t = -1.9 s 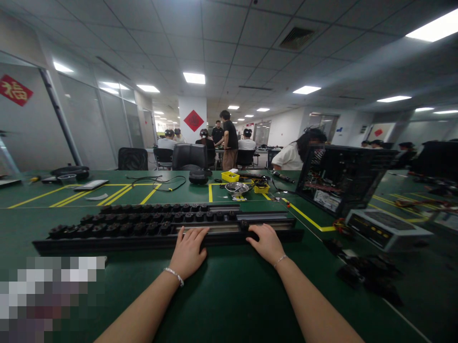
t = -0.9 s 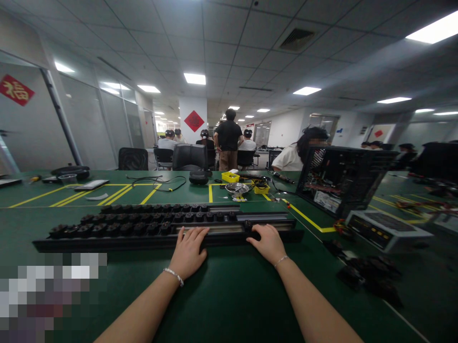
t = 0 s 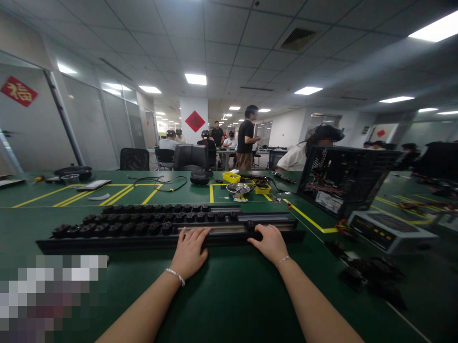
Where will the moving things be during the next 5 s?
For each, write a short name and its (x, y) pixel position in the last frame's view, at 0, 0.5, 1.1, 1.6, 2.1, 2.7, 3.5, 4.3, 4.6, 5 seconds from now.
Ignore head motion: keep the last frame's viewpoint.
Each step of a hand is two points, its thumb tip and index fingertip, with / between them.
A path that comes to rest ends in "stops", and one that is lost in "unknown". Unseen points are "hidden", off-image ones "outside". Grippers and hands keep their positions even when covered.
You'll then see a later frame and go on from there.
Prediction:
black roller wheel block: (251, 226) (253, 225) (256, 225) (258, 225) (258, 226) (260, 226) (262, 225) stops
right hand: (250, 239)/(256, 235) (251, 238)/(257, 235) (253, 232)/(260, 235) (253, 226)/(260, 218) (254, 226)/(260, 218) (256, 227)/(261, 218) (258, 226)/(263, 218) stops

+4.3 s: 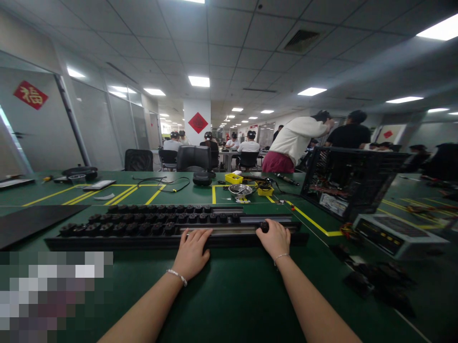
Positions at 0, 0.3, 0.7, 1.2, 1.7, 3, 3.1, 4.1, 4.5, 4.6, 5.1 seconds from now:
black roller wheel block: (264, 227) (266, 227) (267, 226) (268, 226) (270, 226) (275, 226) (274, 226) (277, 227) stops
right hand: (261, 229)/(265, 221) (263, 229)/(266, 222) (264, 229)/(267, 221) (265, 229)/(269, 221) (267, 229)/(271, 220) (272, 228)/(275, 220) (272, 228)/(275, 220) (274, 228)/(275, 220) stops

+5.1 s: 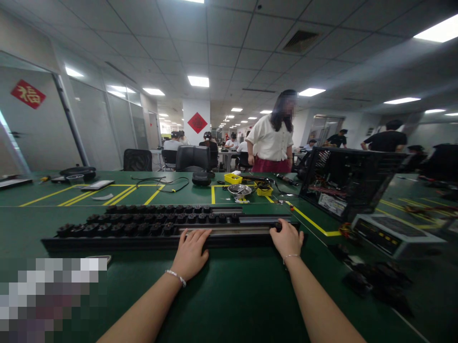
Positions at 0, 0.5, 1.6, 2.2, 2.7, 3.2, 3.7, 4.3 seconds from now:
black roller wheel block: (278, 226) (279, 226) (284, 226) (288, 228) (289, 228) (293, 227) (295, 227) (298, 227)
right hand: (275, 229)/(278, 220) (276, 228)/(278, 221) (279, 228)/(282, 221) (284, 227)/(288, 222) (284, 228)/(289, 223) (288, 228)/(292, 223) (290, 228)/(295, 222) (293, 228)/(297, 223)

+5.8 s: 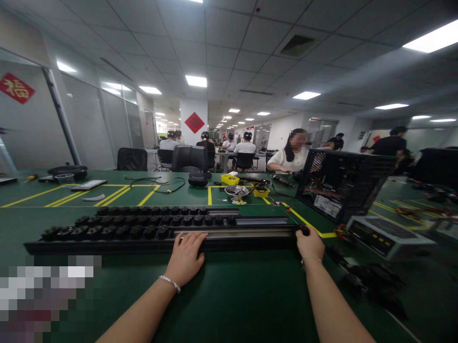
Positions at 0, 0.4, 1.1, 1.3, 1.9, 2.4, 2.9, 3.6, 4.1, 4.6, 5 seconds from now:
black roller wheel block: (304, 231) (307, 231) (312, 234) (318, 237) (329, 244) hidden hidden hidden hidden hidden hidden
black roller wheel block: (163, 232) (163, 232) (163, 232) (163, 232) (163, 232) (163, 232) hidden hidden hidden (171, 228) (174, 228)
left hand: (200, 252)/(208, 236) (200, 252)/(208, 236) (200, 252)/(208, 236) (200, 252)/(208, 236) (200, 252)/(208, 235) (203, 247)/(207, 234) (178, 233)/(173, 222) (177, 232)/(174, 222) (176, 233)/(176, 223) (177, 232)/(178, 223) (178, 232)/(181, 225)
right hand: (299, 230)/(304, 227) (302, 230)/(307, 228) (305, 231)/(311, 229) (311, 235)/(317, 233) (322, 247)/(328, 240) (304, 232)/(307, 223) (260, 232)/(256, 225) stops

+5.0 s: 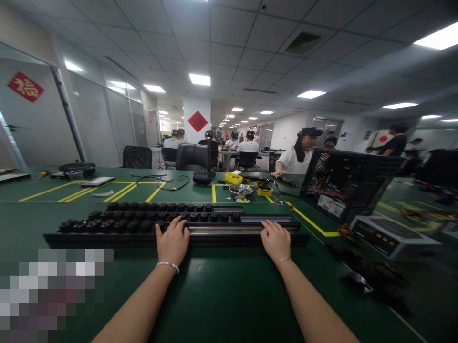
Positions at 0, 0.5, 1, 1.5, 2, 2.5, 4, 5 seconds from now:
left hand: (185, 228)/(187, 220) (186, 229)/(189, 221) (186, 229)/(190, 221) (186, 229)/(176, 217) (186, 229)/(181, 220) (189, 229)/(179, 221) (191, 230)/(184, 221) (193, 231)/(186, 221)

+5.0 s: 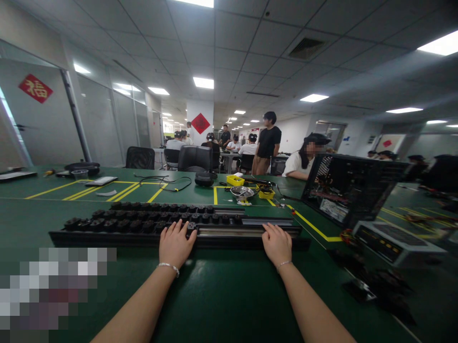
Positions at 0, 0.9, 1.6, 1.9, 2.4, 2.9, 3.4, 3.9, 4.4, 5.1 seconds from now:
black roller wheel block: (192, 228) (194, 227) (196, 227) (196, 227) (199, 228) (199, 228) (200, 228) (202, 227) stops
left hand: (195, 233)/(188, 223) (196, 233)/(191, 223) (197, 233)/(193, 225) (196, 233)/(194, 226) (196, 233)/(195, 226) (197, 233)/(197, 227) (197, 233)/(198, 227) (198, 234)/(199, 227) (198, 233)/(199, 229) (200, 234)/(202, 231)

